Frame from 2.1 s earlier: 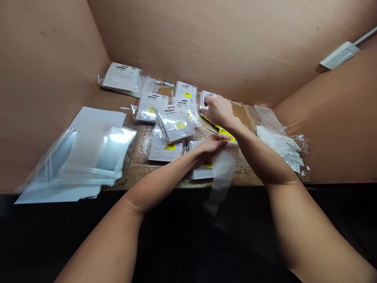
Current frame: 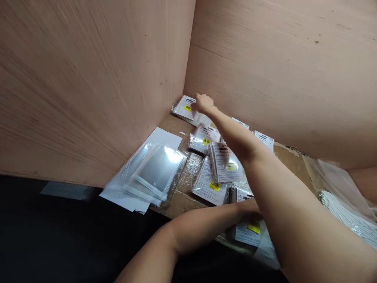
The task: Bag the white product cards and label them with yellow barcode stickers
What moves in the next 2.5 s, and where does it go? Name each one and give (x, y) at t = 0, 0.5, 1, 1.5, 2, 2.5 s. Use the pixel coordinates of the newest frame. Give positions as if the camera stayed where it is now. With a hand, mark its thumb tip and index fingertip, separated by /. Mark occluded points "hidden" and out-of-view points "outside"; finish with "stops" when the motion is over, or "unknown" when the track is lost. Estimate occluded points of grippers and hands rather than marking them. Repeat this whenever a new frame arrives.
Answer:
strip of yellow barcode stickers: hidden (292, 191) (270, 184) outside outside outside
right hand: (193, 107)/(196, 100) (297, 172)/(303, 183) (266, 179)/(264, 170) outside outside unknown

